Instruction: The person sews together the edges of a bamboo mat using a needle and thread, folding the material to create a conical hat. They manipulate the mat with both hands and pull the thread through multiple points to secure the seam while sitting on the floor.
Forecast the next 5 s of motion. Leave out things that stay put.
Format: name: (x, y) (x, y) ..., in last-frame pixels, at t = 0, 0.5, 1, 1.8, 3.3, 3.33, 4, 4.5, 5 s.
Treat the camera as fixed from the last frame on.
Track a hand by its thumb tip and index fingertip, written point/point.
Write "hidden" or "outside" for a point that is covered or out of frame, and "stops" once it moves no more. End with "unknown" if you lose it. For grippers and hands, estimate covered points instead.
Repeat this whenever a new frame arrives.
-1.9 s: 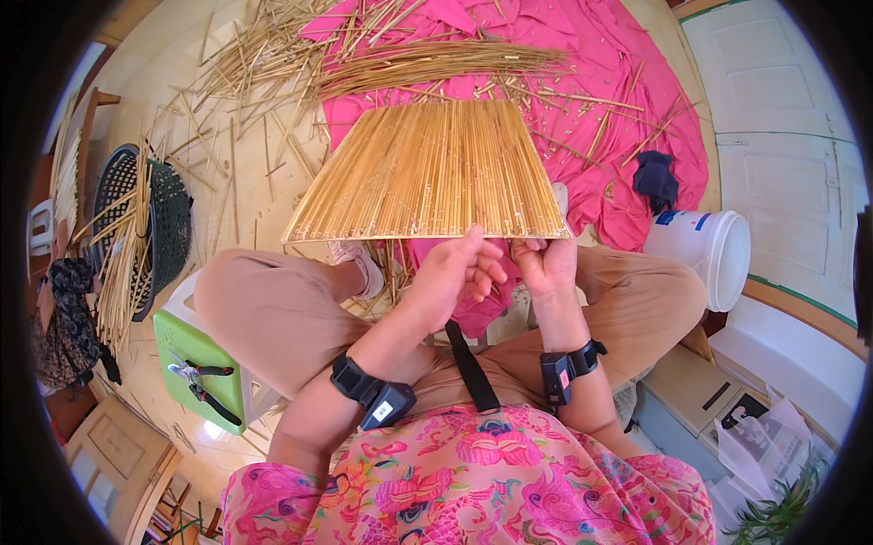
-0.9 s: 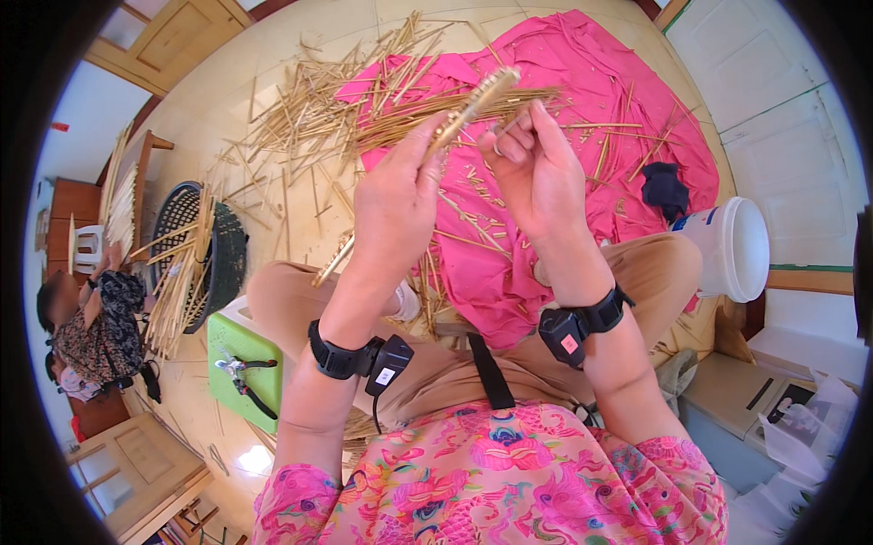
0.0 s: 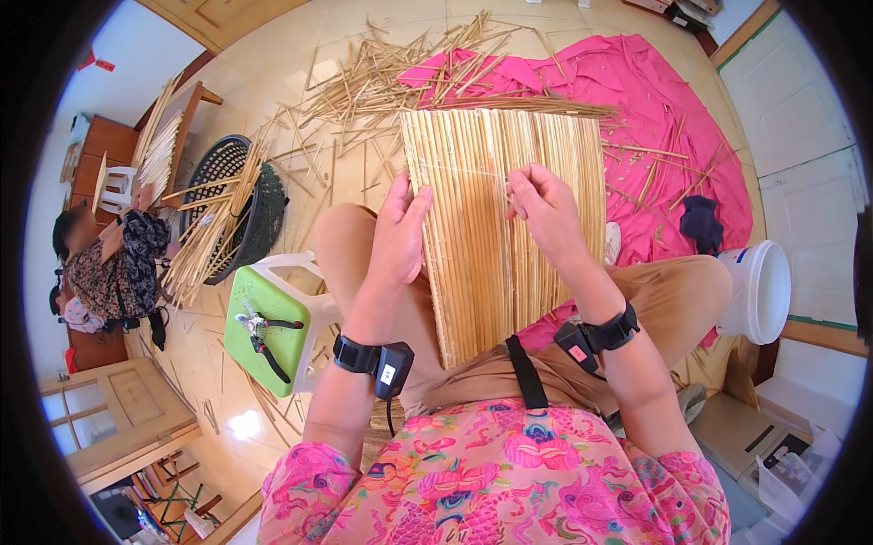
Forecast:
bamboo stalk mat: (498, 218) (492, 210) (530, 220) (567, 237) (564, 210) (564, 210) (563, 219) (567, 219) (570, 216)
needle with white thread: (484, 174) (563, 216) (634, 192) hidden (598, 309) (595, 310) (592, 305) stops
left hand: (424, 186)/(424, 160) (422, 188)/(424, 167) (523, 212)/(512, 176) (573, 315)/(603, 295) (569, 268)/(591, 243) (570, 268)/(591, 243) (568, 279)/(591, 258) stops
right hand: (514, 174)/(504, 185) (624, 187)/(615, 170) (693, 178)/(689, 174) (632, 298)/(617, 280) (607, 314)/(607, 307) stops

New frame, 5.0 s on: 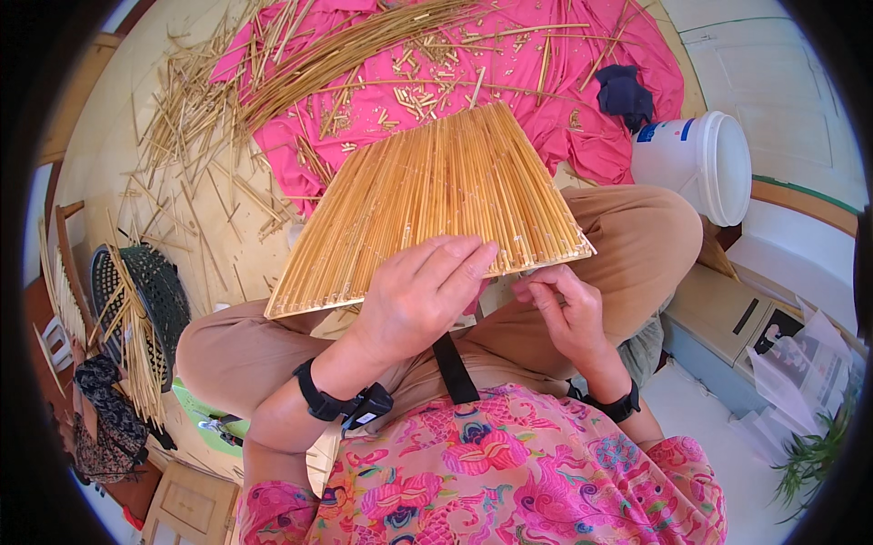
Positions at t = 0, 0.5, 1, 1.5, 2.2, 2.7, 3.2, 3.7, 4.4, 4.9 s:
bamboo stalk mat: (436, 199) (428, 191) (423, 193) (419, 170) (369, 99) (370, 97) (422, 154) (437, 210) stops
needle with white thread: (518, 277) (499, 270) (501, 268) (498, 251) (377, 101) (375, 91) (486, 199) (527, 289) stops
left hand: (468, 280)/(489, 246) (454, 258)/(491, 228) (451, 258)/(487, 224) (427, 219)/(456, 178) (335, 109)/(332, 63) (331, 103)/(324, 58) (429, 205)/(451, 167) (487, 298)/(509, 269) (490, 294)/(517, 265) (490, 301)/(518, 269)
right hand: (535, 285)/(531, 283) (523, 277)/(518, 271) (525, 270)/(519, 264) (522, 253)/(515, 245) (407, 140)/(397, 125) (405, 122)/(393, 106) (513, 219)/(503, 203) (538, 292)/(534, 285) (538, 293)/(533, 285) (540, 299)/(535, 292)

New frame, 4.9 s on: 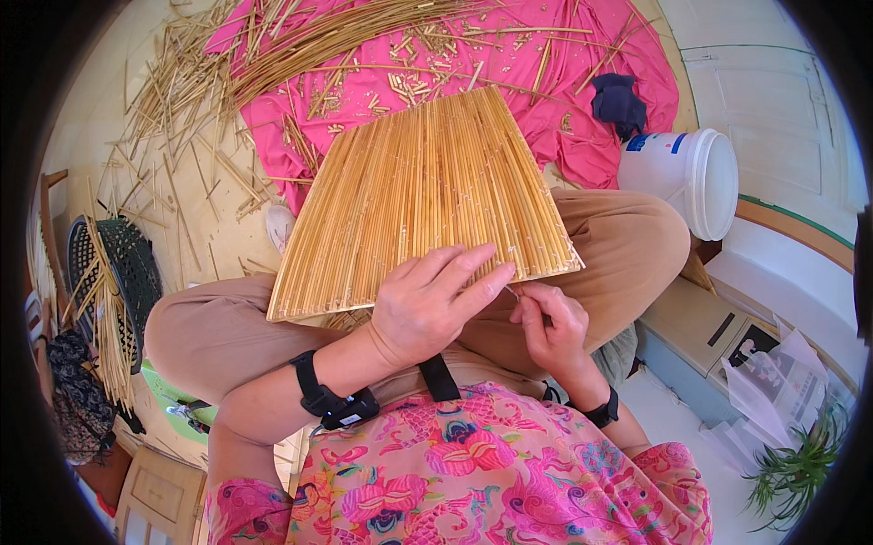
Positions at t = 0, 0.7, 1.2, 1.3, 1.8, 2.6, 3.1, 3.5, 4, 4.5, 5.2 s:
needle with white thread: (513, 290) (510, 286) (509, 280) (509, 279) (509, 272) (499, 270) (512, 269) (515, 275) (515, 281) stops
left hand: (473, 296)/(506, 265) (464, 280)/(502, 255) (462, 279)/(502, 254) (463, 277)/(501, 254) (464, 272)/(497, 250) (460, 272)/(498, 247) (468, 274)/(499, 248) (467, 282)/(501, 253) (468, 287)/(505, 260) (471, 293)/(501, 269) (470, 294)/(497, 266)
right hand: (523, 297)/(519, 290) (526, 294)/(522, 287) (523, 289)/(519, 281) (522, 288)/(519, 281) (520, 282)/(517, 270) (506, 279)/(503, 271) (519, 277)/(517, 266) (528, 283)/(523, 269) (532, 293)/(528, 279) (528, 290)/(522, 279) (527, 291)/(519, 285)

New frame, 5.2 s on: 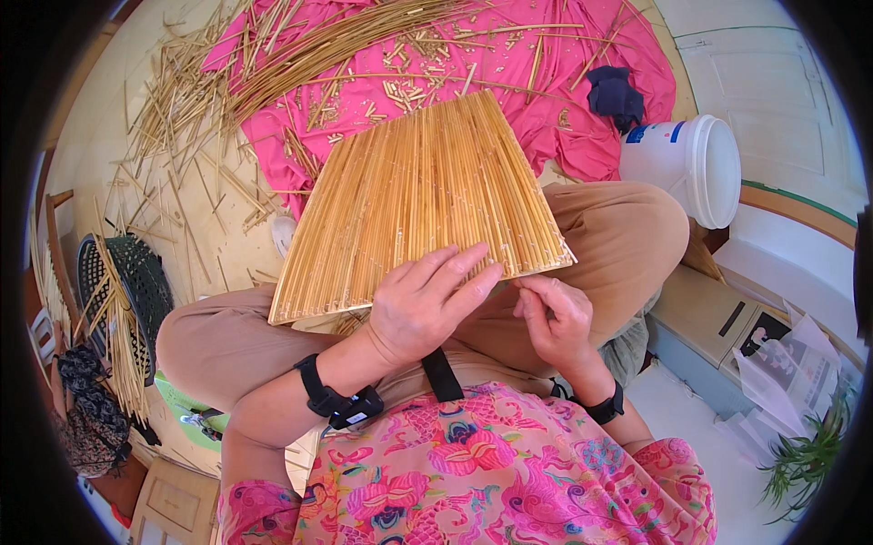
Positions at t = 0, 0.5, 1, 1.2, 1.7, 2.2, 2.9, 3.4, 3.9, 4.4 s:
bamboo stalk mat: (423, 200) (425, 199) (423, 192) (422, 193) (424, 192) (424, 193) (424, 194) (418, 200) (405, 210) (386, 204)
needle with white thread: (511, 281) (513, 283) (507, 275) (508, 274) (504, 277) (504, 277) (504, 278) (498, 255) (491, 229) (483, 200)
left hand: (468, 293)/(493, 264) (466, 297)/(494, 267) (456, 283)/(488, 259) (458, 284)/(493, 260) (463, 287)/(496, 261) (464, 294)/(498, 270) (462, 286)/(496, 262) (463, 295)/(498, 270) (457, 289)/(495, 271) (446, 269)/(482, 252)
right hand: (526, 288)/(518, 282) (518, 290)/(517, 282) (520, 287)/(517, 278) (519, 284)/(516, 274) (512, 282)/(508, 276) (511, 283)/(507, 278) (513, 290)/(510, 285) (511, 277)/(505, 270) (535, 241)/(542, 232) (486, 202)/(496, 207)

